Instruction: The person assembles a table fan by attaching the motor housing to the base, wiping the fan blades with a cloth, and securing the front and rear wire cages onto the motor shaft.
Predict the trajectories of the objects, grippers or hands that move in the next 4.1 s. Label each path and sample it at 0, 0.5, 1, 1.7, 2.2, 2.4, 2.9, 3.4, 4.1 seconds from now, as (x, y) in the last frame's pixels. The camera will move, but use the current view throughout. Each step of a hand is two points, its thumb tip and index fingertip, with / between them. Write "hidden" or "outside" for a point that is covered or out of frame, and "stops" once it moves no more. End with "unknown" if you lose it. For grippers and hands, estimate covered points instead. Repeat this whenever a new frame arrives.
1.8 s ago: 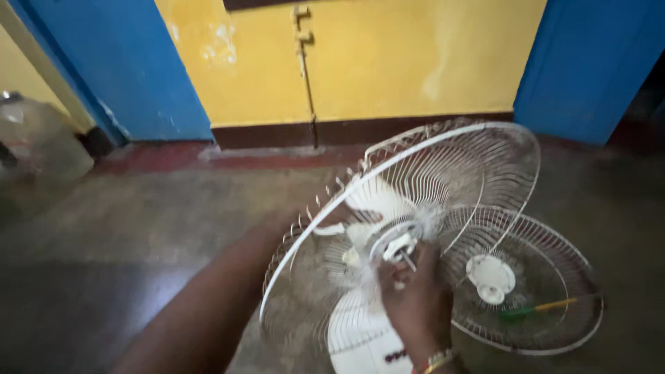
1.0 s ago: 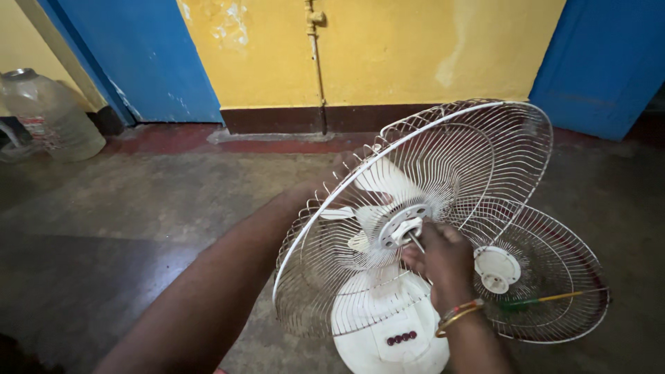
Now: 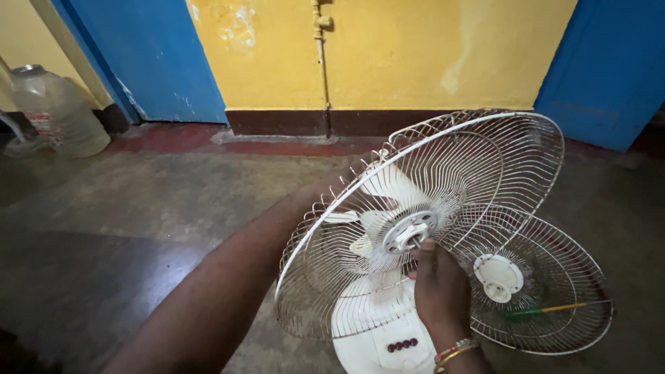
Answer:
right hand: (427, 244)/(423, 252) (427, 238)/(432, 246) (398, 248)/(432, 224) (390, 235)/(430, 217) (409, 218)/(431, 225) (399, 229)/(429, 228) (393, 224)/(424, 230) (421, 219)/(401, 222) (400, 223)/(427, 229)

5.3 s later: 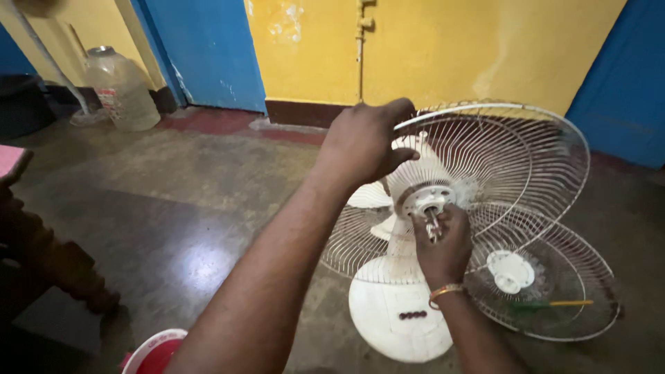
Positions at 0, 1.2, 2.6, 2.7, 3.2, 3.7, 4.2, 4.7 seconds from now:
left hand: (415, 154)/(405, 116) (414, 162)/(412, 116) (422, 164)/(417, 116) (423, 162)/(415, 119) (422, 162)/(411, 117) (423, 165)/(415, 115) stops
right hand: (414, 217)/(444, 206) (423, 199)/(433, 218) (428, 227)/(438, 204) (417, 226)/(441, 205) (413, 205)/(431, 222) (441, 234)/(442, 210) (434, 225)/(433, 204) (416, 222)/(440, 206)

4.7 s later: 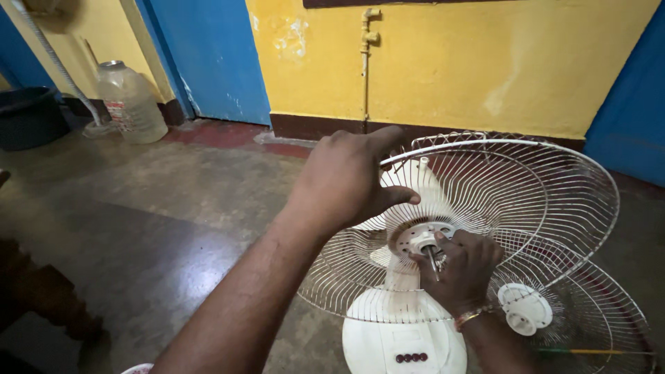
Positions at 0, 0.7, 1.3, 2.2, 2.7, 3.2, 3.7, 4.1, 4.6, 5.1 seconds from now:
right hand: (415, 255)/(441, 238) (403, 258)/(450, 238) (411, 256)/(443, 238) (407, 249)/(449, 240) (407, 243)/(449, 245) (436, 269)/(446, 235) (417, 261)/(433, 236) (414, 258)/(431, 238) stops

